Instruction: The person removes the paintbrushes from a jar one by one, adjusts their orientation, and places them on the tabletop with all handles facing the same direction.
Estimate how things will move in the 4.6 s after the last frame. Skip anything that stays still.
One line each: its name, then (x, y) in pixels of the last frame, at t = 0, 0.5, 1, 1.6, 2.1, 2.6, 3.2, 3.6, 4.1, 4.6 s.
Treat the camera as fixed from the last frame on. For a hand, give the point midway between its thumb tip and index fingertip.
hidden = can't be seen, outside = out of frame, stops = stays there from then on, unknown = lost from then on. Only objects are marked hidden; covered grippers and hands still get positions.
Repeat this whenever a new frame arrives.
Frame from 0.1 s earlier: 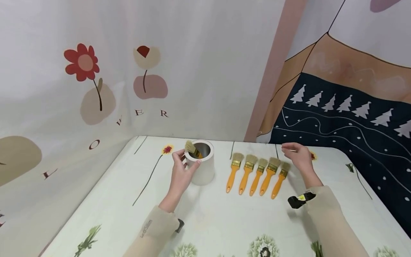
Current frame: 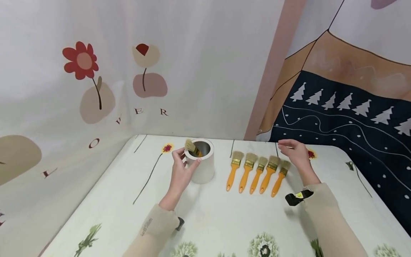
right hand: (273, 144) (255, 140) (236, 136) (214, 137) (204, 138) (196, 139) (187, 143) (182, 146) stops

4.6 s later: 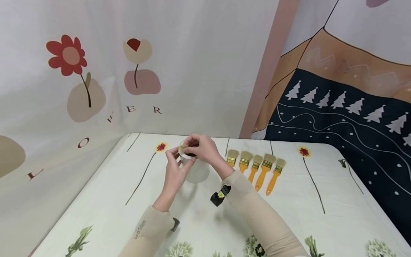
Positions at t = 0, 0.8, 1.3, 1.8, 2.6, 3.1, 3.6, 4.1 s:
orange-handled paintbrush: (184, 148) (187, 146) (191, 143) (197, 136) (213, 127) (226, 125) (240, 128) (255, 136)
right hand: (178, 148) (183, 141) (190, 132) (200, 121) (221, 110) (235, 110) (250, 113) (265, 122)

